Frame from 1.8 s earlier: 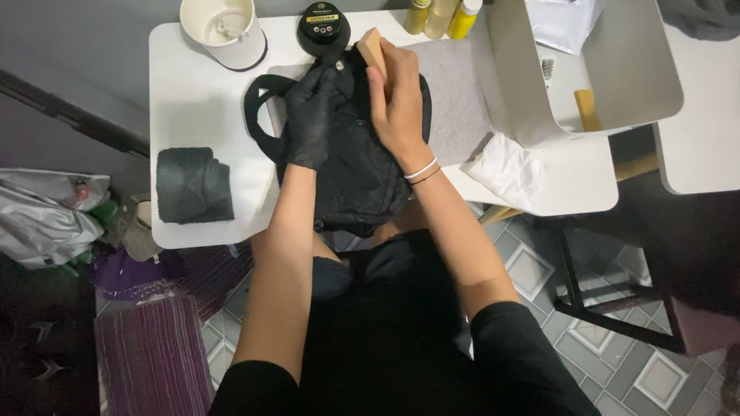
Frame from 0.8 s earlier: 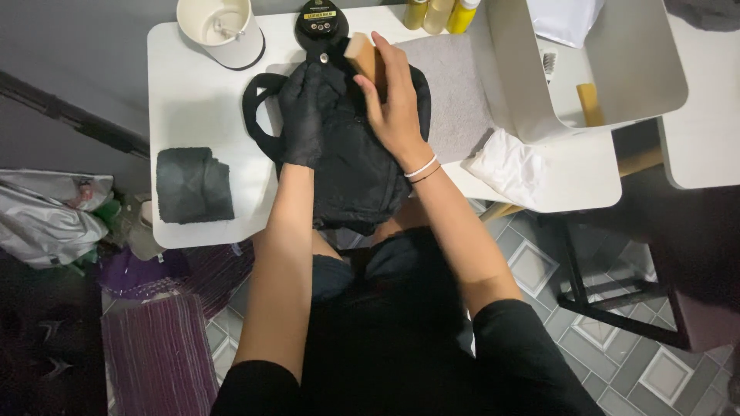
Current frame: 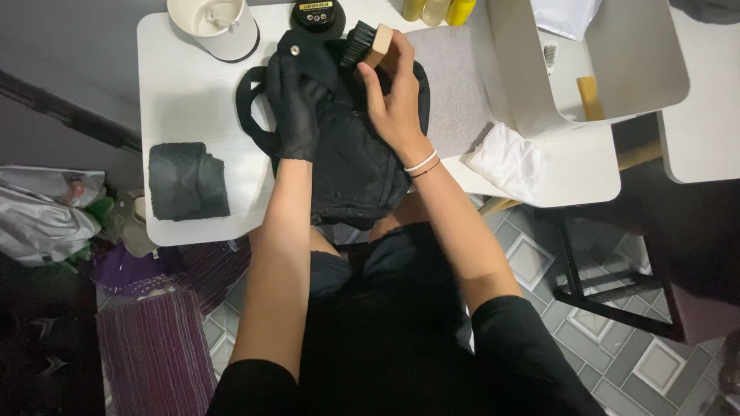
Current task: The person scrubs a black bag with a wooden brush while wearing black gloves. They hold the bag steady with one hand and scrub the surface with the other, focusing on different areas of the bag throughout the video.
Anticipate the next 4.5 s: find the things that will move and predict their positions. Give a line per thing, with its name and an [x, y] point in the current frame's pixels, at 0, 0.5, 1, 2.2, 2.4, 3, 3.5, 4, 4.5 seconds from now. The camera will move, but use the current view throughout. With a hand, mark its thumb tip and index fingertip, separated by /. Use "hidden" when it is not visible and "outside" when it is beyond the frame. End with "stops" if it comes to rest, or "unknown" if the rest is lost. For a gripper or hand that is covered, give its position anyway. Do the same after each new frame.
wooden scrub brush: [369, 47] [366, 47] [355, 65] [350, 62] [354, 59] [337, 78] [340, 74] [344, 65] [345, 63]
right hand: [363, 66]/[384, 32] [361, 66]/[382, 31] [346, 78]/[364, 45] [340, 78]/[355, 47] [346, 73]/[359, 38] [333, 93]/[332, 58] [336, 88]/[336, 55] [340, 79]/[345, 45] [340, 79]/[345, 43]

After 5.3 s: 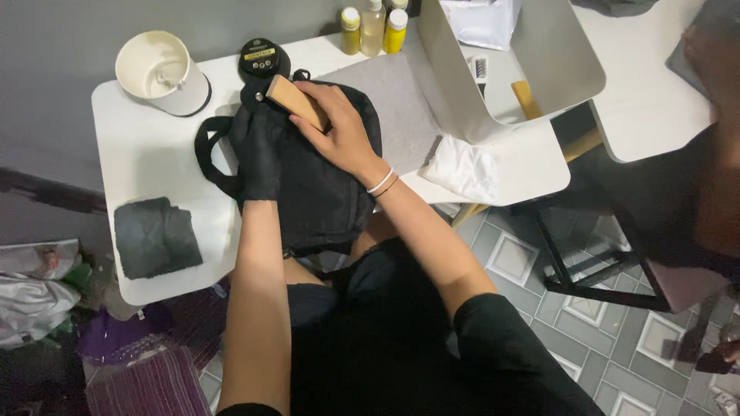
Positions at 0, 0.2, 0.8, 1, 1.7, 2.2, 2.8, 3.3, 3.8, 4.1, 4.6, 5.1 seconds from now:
black bag: [305, 166] [306, 165] [308, 166] [308, 167] [311, 169] [312, 169] [305, 171] [308, 171] [310, 168] [308, 170] [315, 168] [323, 166]
left hand: [261, 102]/[265, 96] [255, 96]/[256, 90] [266, 92]/[266, 88] [262, 88]/[262, 83] [265, 98]/[266, 92] [265, 97]/[272, 93] [270, 97]/[275, 91] [278, 103]/[274, 91] [275, 103]/[277, 93] [275, 99]/[278, 91] [274, 103]/[281, 101] [279, 99]/[277, 93]

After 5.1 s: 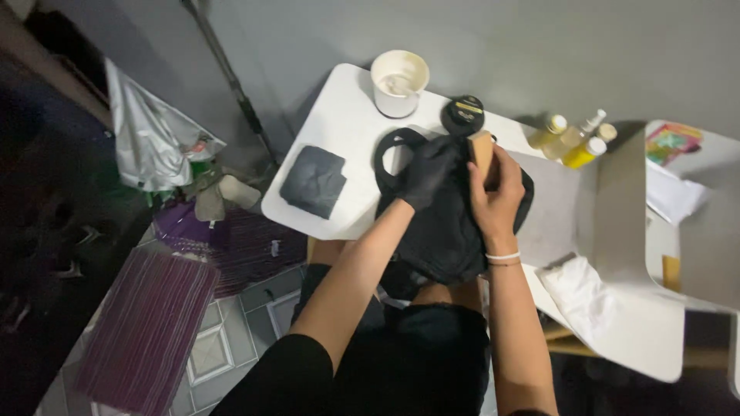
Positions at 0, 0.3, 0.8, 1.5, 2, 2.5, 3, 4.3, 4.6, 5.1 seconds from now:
wooden scrub brush: [483, 158] [481, 157] [480, 156] [483, 153] [488, 152] [491, 152] [500, 149] [494, 152] [489, 158] [498, 149]
left hand: [460, 143]/[458, 139] [456, 138]/[455, 137] [464, 136]/[463, 131] [467, 140]/[467, 132] [470, 145]/[476, 141] [469, 144]/[475, 138] [464, 153]/[476, 141] [463, 150]/[472, 143] [456, 154]/[466, 149] [457, 142]/[460, 143]
right hand: [470, 164]/[493, 146] [470, 164]/[493, 145] [470, 163]/[490, 145] [471, 160]/[492, 142] [482, 159]/[501, 140] [481, 160]/[504, 144] [495, 160]/[511, 142] [487, 162]/[504, 144] [481, 168]/[499, 149] [490, 161]/[510, 143]

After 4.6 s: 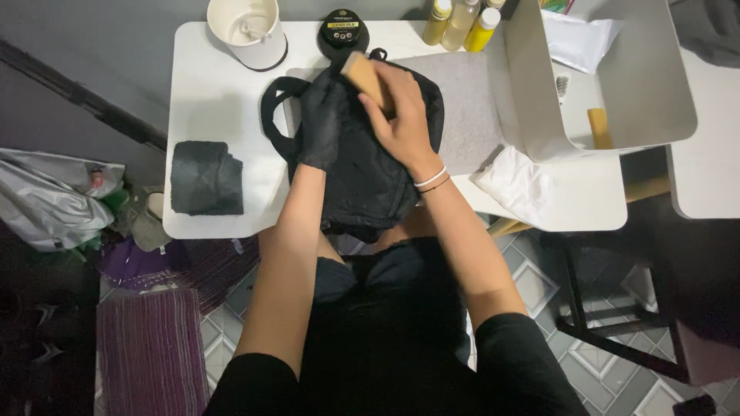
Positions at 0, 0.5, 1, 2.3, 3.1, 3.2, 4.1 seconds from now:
wooden scrub brush: [367, 81] [373, 66] [397, 51] [373, 72] [417, 74] [412, 77] [405, 81]
black bag: [361, 148] [361, 146] [360, 142] [353, 141] stops
left hand: [341, 86]/[350, 77] [337, 72]/[340, 72] [324, 73]/[325, 65] [333, 74]/[300, 50] [325, 89]/[314, 50] [329, 82]/[324, 55] [359, 86]/[357, 94]
right hand: [363, 96]/[373, 66] [371, 83]/[384, 53] [392, 68]/[405, 48] [371, 80]/[370, 60] [415, 75]/[418, 61] [410, 79]/[414, 63] [400, 90]/[410, 71]

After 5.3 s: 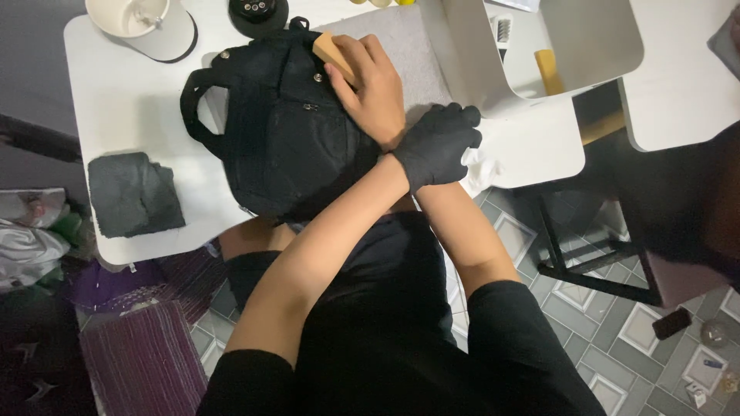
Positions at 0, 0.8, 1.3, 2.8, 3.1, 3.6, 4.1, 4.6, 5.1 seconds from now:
wooden scrub brush: [336, 58] [333, 62] [328, 62] [302, 72] [307, 61] [304, 68] stops
white cloth: [476, 165] [516, 29] [513, 18] [502, 10] stops
left hand: [460, 160]/[468, 151] [487, 29]/outside [499, 9]/[463, 33] [308, 89]/[277, 46] [313, 88]/[273, 40] [309, 85]/[278, 41] [304, 80]/[279, 40] [316, 87]/[259, 42] [319, 87]/[268, 45]
right hand: [330, 65]/[335, 42] [327, 69]/[332, 42] [323, 70]/[328, 46] [294, 82]/[289, 54] [301, 73]/[299, 43] [297, 76]/[295, 49] [297, 74]/[296, 47] [296, 78]/[292, 56] [297, 75]/[294, 50]

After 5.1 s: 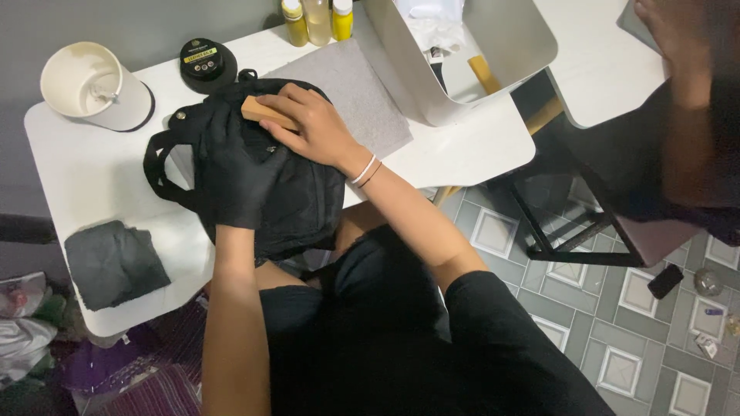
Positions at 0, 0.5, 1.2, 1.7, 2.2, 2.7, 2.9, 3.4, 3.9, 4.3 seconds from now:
left hand: [287, 127]/[231, 98] [298, 139]/[242, 93] [296, 142]/[233, 98] [273, 117]/[223, 105] [291, 139]/[238, 101] [277, 115]/[225, 100] [282, 116]/[228, 100] [292, 140]/[240, 93] [283, 130]/[236, 96] [298, 139]/[234, 93]

